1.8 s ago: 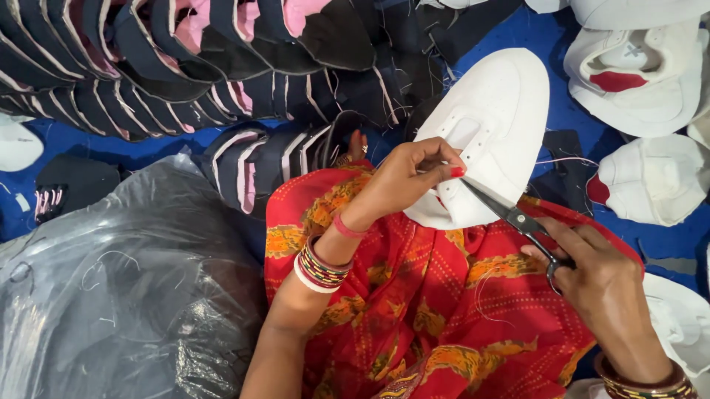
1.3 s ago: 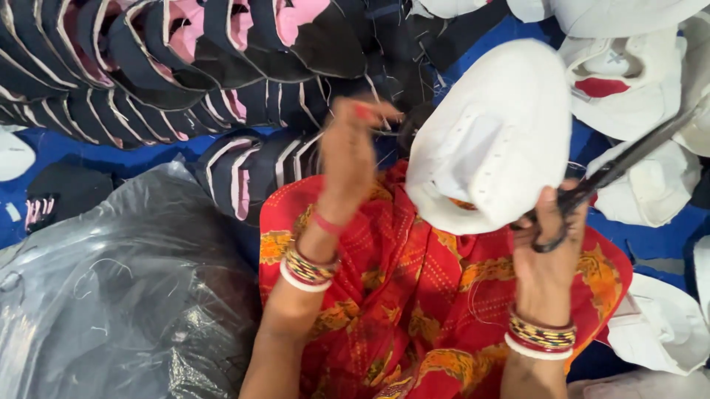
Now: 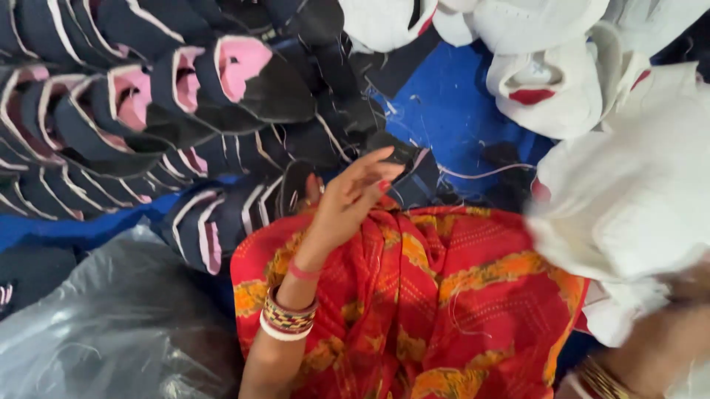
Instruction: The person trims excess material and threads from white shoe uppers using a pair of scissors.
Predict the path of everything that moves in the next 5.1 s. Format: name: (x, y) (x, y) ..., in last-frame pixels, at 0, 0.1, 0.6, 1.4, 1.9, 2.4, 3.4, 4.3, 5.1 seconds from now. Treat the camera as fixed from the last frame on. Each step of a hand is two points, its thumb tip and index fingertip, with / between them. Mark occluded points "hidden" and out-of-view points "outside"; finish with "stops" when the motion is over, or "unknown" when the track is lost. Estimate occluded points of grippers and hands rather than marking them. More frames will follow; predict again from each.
black-handled scissors: hidden hidden (541, 75) (480, 255) (458, 247) (433, 193) (478, 186) (472, 186) (507, 150)
white shoe upper: (538, 20) (538, 20) (538, 20) (415, 182) (355, 154) (353, 145) (375, 133) (387, 130) (399, 131)
white shoe upper: hidden hidden hidden (495, 179) (462, 191) stops
left hand: (381, 187)/(391, 154) (376, 182)/(386, 160) (370, 173)/(379, 157) (377, 207)/(378, 165) (332, 152)/(328, 123) (317, 150)/(314, 119) (379, 173)/(364, 138) (399, 203)/(377, 140) (419, 226)/(411, 148)
right hand: (669, 242)/(680, 229) (681, 240)/(695, 226) (549, 97)/(565, 58) (453, 269)/(474, 259) (459, 262)/(429, 257) (431, 214)/(417, 212) (445, 207)/(480, 179) (458, 212)/(481, 192) (471, 178)/(472, 160)

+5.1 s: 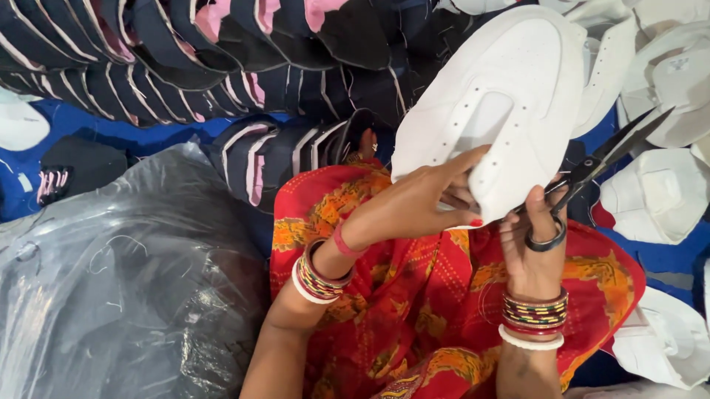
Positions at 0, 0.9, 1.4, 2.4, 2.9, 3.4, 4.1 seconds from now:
black-handled scissors: (588, 168) (609, 176) (608, 177) (602, 164) (588, 164) (516, 182) (486, 199)
white shoe upper: (494, 116) (511, 123) (522, 125) (501, 192) (484, 176) (468, 200) (381, 191)
left hand: (475, 221)/(488, 141) (442, 167)/(445, 114) (441, 169)/(449, 117) (433, 160)/(440, 165) (434, 132)/(441, 88) (431, 149)/(448, 108) (383, 129)/(393, 101)
right hand: (540, 187)/(544, 170) (565, 189)/(568, 180) (560, 190)/(572, 180) (575, 187)/(567, 165) (529, 194)/(550, 165) (482, 205)/(482, 178) (491, 224)/(509, 194)

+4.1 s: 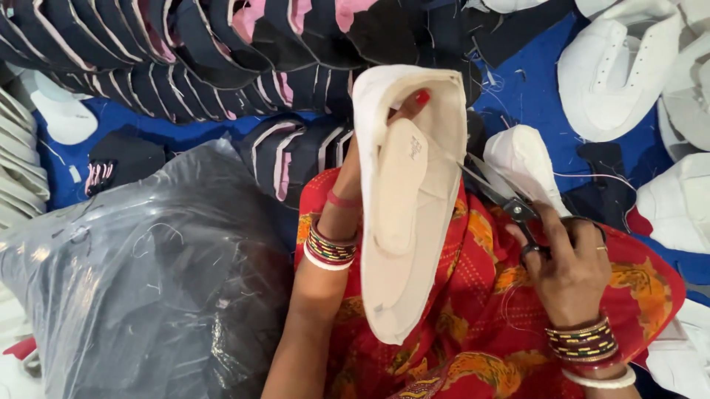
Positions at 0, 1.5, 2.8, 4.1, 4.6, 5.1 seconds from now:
black-handled scissors: (517, 208) (504, 224) (489, 225) (535, 213) (572, 234) (619, 260)
white shoe upper: (408, 197) (387, 198) (391, 206) (453, 241) hidden hidden
white shoe upper: (525, 166) (525, 166) (525, 166) (525, 166) (564, 191) (508, 102)
left hand: (412, 136)/(423, 109) (361, 237)/(370, 207) (357, 237)/(374, 222) (434, 162)/(438, 148) (515, 189)/(533, 152) (478, 130)/(482, 102)
right hand: (522, 235)/(541, 204) (479, 253)/(515, 230) (485, 254)/(498, 232) (492, 245)/(501, 222) outside (573, 271)/(604, 243)

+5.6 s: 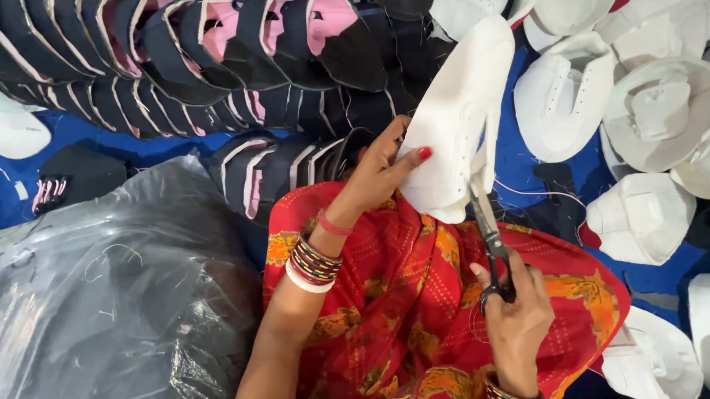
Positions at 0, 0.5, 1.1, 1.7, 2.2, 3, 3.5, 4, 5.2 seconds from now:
black-handled scissors: (493, 242) (489, 240) (500, 229) (614, 204) (615, 207) (616, 219) (618, 203) (502, 252) (506, 245)
white shoe upper: (457, 122) (466, 136) (486, 156) (544, 172) (601, 252) (552, 202) (548, 233) (556, 212) (525, 215)
left hand: (427, 150)/(428, 133) (437, 163)/(442, 145) (445, 180)/(449, 162) (443, 199)/(468, 204) (478, 233)/(484, 140) (446, 219)/(475, 180) (473, 211)/(490, 192) (442, 222)/(490, 160) (448, 225)/(471, 193)
right hand: (488, 276)/(509, 247) (489, 274)/(503, 247) (495, 258)/(512, 233) (638, 246)/(561, 199) (606, 246)/(621, 211) (552, 234)/(584, 228) (590, 210)/(631, 204) (494, 280)/(520, 263) (504, 280)/(518, 261)

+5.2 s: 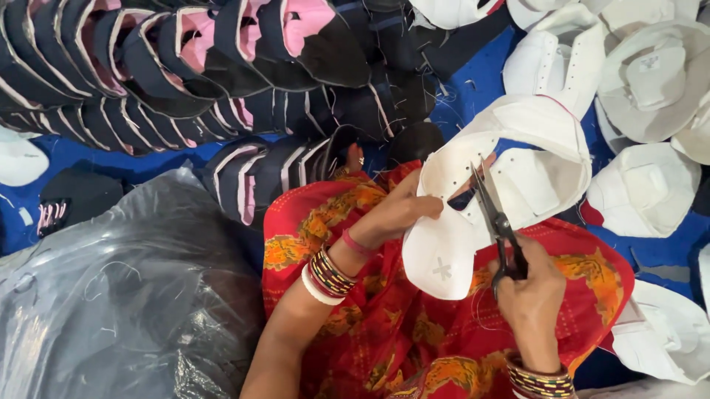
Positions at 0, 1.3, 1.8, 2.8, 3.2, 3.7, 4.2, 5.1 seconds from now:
black-handled scissors: (499, 224) (494, 228) (492, 235) (552, 237) (479, 218) (474, 209) (515, 236) (582, 196)
white shoe upper: (494, 191) (488, 200) (481, 182) (475, 173) (481, 181) (483, 185) (473, 163) (474, 158)
left hand: (438, 209)/(460, 174) (436, 214)/(467, 174) (426, 199)/(462, 148) (423, 193)/(460, 139) (430, 195)/(460, 159) (431, 203)/(467, 160) (422, 191)/(458, 126) (419, 173)/(433, 157)
right hand: (499, 259)/(512, 239) (499, 258)/(509, 241) (485, 260)/(500, 249) (506, 254)/(518, 252) (475, 250)/(485, 236) (474, 245)/(479, 222) (477, 257)/(486, 248) (517, 211)/(543, 210)

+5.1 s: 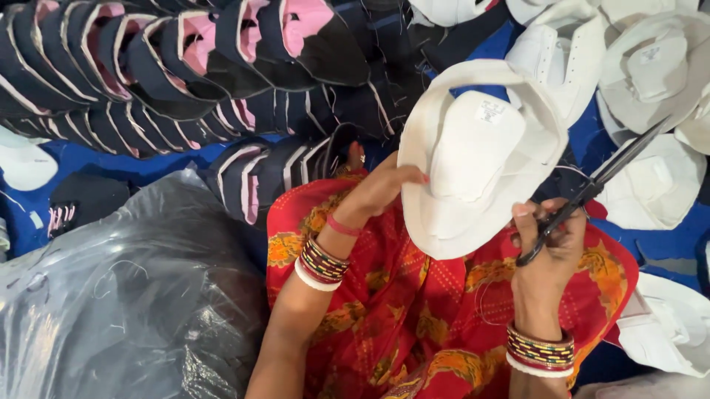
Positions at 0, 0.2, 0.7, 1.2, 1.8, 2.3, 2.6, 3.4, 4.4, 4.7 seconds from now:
black-handled scissors: (588, 191) (563, 198) (597, 216) (614, 158) (629, 109) (597, 128) (624, 130) (495, 245) (500, 255) (498, 245)
white shoe upper: (477, 155) (462, 193) (488, 184) hidden hidden hidden hidden hidden hidden hidden
white shoe upper: (560, 58) (560, 58) (560, 58) (560, 58) (678, 47) (602, 287) (489, 176) (478, 158) (475, 145) (478, 149)
left hand: (422, 172)/(436, 156) (428, 166)/(434, 163) (414, 142)/(430, 113) (416, 162)/(431, 152) (413, 160)/(426, 151) (460, 239)/(465, 223) (452, 198)/(457, 186) (443, 186)/(445, 153) stops
right hand: (522, 208)/(548, 206) (566, 211)/(546, 204) (554, 230)/(571, 217) outside (583, 110)/(610, 113) (585, 187)/(587, 150) (575, 167)/(627, 140) (476, 278)/(501, 253) (483, 294)/(498, 273) (478, 284)/(498, 259)

